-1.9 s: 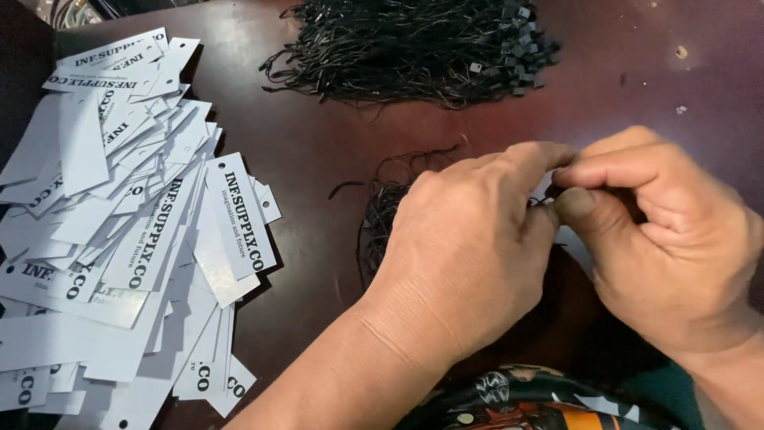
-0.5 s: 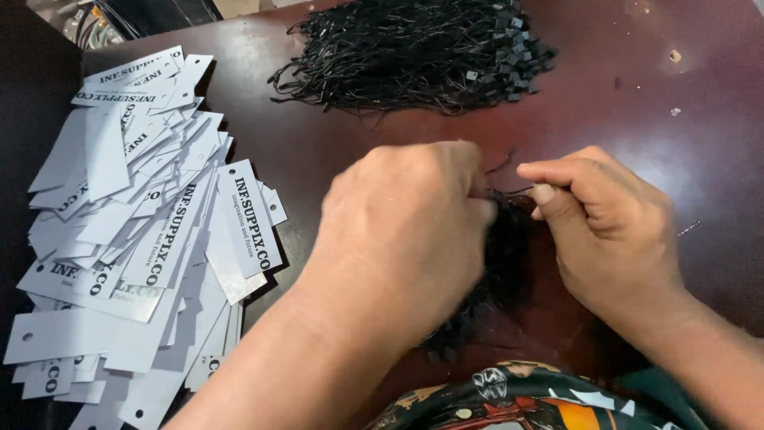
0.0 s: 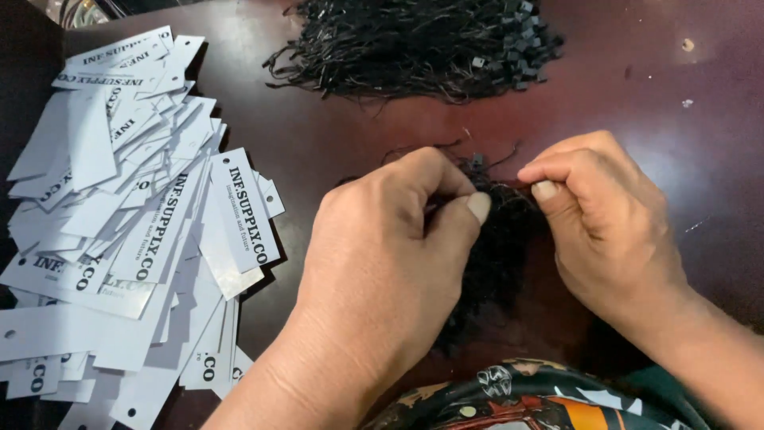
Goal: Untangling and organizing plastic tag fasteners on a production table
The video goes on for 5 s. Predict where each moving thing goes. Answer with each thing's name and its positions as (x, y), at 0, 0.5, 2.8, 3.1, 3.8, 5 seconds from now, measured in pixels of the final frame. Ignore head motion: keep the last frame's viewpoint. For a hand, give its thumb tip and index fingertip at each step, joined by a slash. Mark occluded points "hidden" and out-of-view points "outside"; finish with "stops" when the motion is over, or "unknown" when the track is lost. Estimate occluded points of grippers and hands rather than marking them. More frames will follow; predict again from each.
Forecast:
black string tag fastener: (506, 186) (499, 181) hidden hidden (429, 23) hidden
left hand: (473, 200)/(463, 222) (455, 195)/(461, 217) (300, 28)/(286, 59) (311, 30)/(295, 42) (313, 45)/(304, 64) (392, 256)/(393, 233)

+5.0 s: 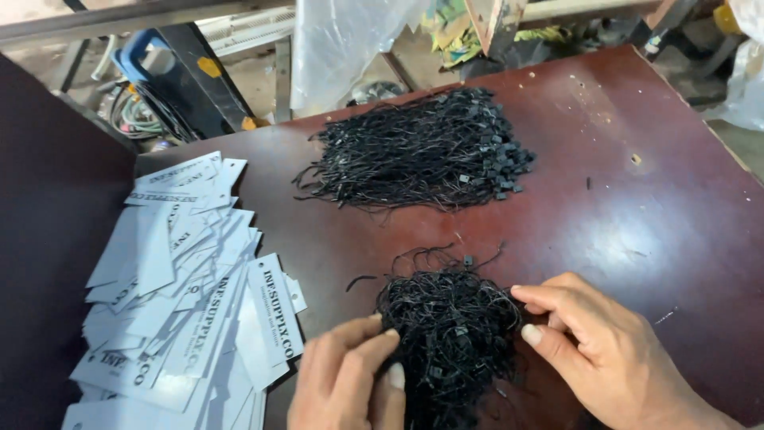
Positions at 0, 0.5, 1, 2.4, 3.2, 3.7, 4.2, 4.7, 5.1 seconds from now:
black string tag fastener: hidden hidden (523, 322) (497, 277) (447, 257) (447, 214) (453, 177) (439, 161) (436, 153)
left hand: (396, 357)/(396, 336) (395, 375)/(390, 347) (389, 377)/(386, 343) (467, 299)/(477, 329) (343, 258)/(359, 284) (332, 218)/(307, 279) (348, 191)/(346, 208) (335, 170)/(339, 183) (335, 169)/(334, 189)
right hand: (533, 330)/(518, 298) (511, 391)/(522, 356) (542, 324)/(549, 329) (523, 256)/(517, 253) (550, 221)/(544, 220) (564, 195)/(551, 196) (557, 155)/(554, 162) (544, 144)/(540, 148) (535, 133)/(532, 134)

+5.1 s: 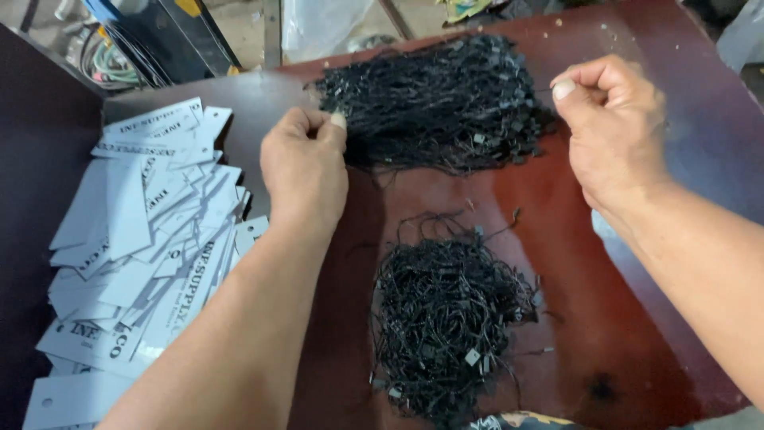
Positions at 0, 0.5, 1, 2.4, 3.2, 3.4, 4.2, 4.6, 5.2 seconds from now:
black string tag fastener: hidden hidden hidden (530, 280) (541, 265) (546, 258) (544, 230) (541, 251) (534, 228)
left hand: (334, 119)/(332, 141) (335, 117)/(335, 137) (332, 122)/(340, 135) (461, 238)/(462, 244) (459, 238)/(460, 240) (466, 242)/(464, 238) (519, 252)/(523, 256) (595, 297)/(541, 182) (515, 264)/(527, 270)
right hand: (560, 85)/(558, 86) (551, 89)/(548, 89) (544, 91)/(538, 90) (535, 279)/(549, 283) (565, 266)/(571, 269) (578, 250)/(554, 248) (590, 215)/(593, 209) (571, 220)/(569, 213) (558, 210)/(546, 207)

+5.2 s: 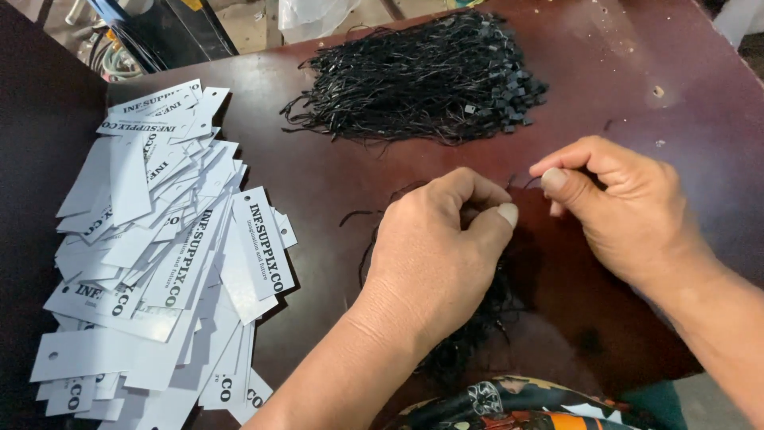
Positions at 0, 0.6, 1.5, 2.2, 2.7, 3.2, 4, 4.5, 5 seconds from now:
black string tag fastener: (521, 188) (509, 192) (506, 206) (485, 195) (484, 193) (459, 188) (446, 166) (440, 167) (437, 78)
left hand: (498, 215)/(512, 224) (520, 209)/(497, 237) (518, 231)/(525, 227) (472, 200)/(482, 183) (480, 215)/(488, 215) (473, 198)/(475, 141) (341, 152)/(379, 166) (337, 163)/(347, 174) (322, 89)/(317, 123)
right hand: (546, 174)/(535, 173) (527, 183)/(517, 186) (529, 181)/(522, 184) (527, 179)/(523, 184) (528, 182)/(522, 184) (523, 180)/(519, 183) (540, 169)/(536, 168) (545, 169)/(542, 157) (558, 50)/(563, 51)

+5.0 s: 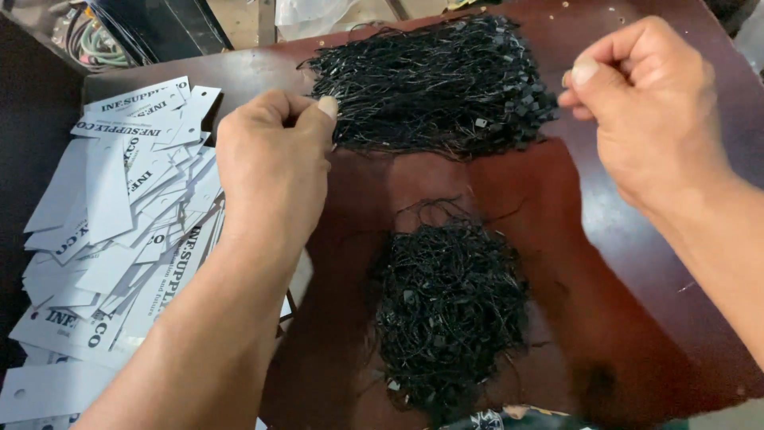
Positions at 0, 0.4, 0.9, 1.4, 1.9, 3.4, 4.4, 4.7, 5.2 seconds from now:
black string tag fastener: (451, 93) (433, 62) (422, 58) (420, 58) hidden hidden hidden hidden hidden
black string tag fastener: hidden hidden hidden hidden hidden (530, 268) (545, 256) (552, 258) (548, 265)
left hand: (326, 100)/(321, 140) (311, 87)/(321, 92) (310, 74)/(319, 83) (314, 81)/(323, 83) (347, 169)/(352, 148) (433, 251)/(426, 232) (432, 251)/(427, 234) (450, 261)/(426, 221) (455, 255)/(439, 218)
right hand: (580, 67)/(586, 69) (551, 33)/(574, 46) (534, 26)/(557, 38) (525, 28)/(553, 40) (594, 135)/(575, 136) (543, 276)/(555, 266) (558, 262)/(578, 247) (577, 254)/(587, 252) (572, 258)/(579, 251)

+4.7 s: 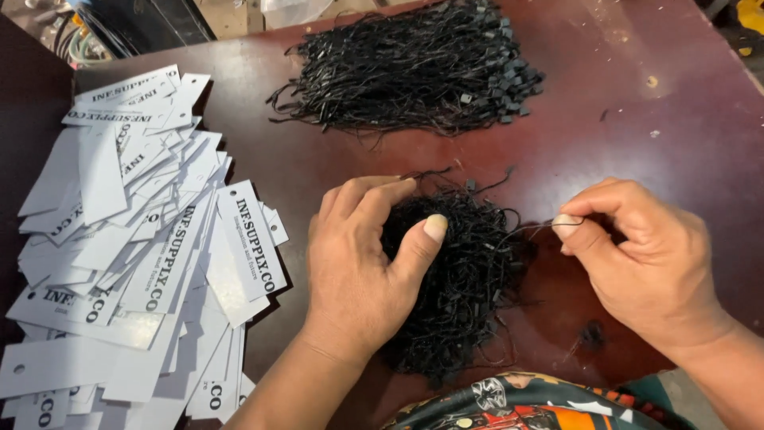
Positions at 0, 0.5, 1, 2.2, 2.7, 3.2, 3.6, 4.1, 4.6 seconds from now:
black string tag fastener: (540, 225) (536, 231) (515, 206) (468, 183) (486, 220) (487, 216) (502, 208) (517, 212) (509, 187)
left hand: (438, 221)/(415, 189) (443, 217)/(427, 184) (493, 235)/(486, 198) (467, 197)/(470, 210) (477, 229)/(471, 233) (474, 229)/(468, 237) (480, 221)/(471, 217) (500, 204)/(484, 194) (492, 197)/(492, 212)
right hand: (564, 219)/(573, 216) (559, 222)/(565, 215) (524, 208)/(536, 197) (562, 201)/(551, 162) (483, 224)/(490, 216) (492, 216)/(482, 206) (517, 211)/(512, 202) (513, 186)/(510, 177) (523, 172)/(526, 171)

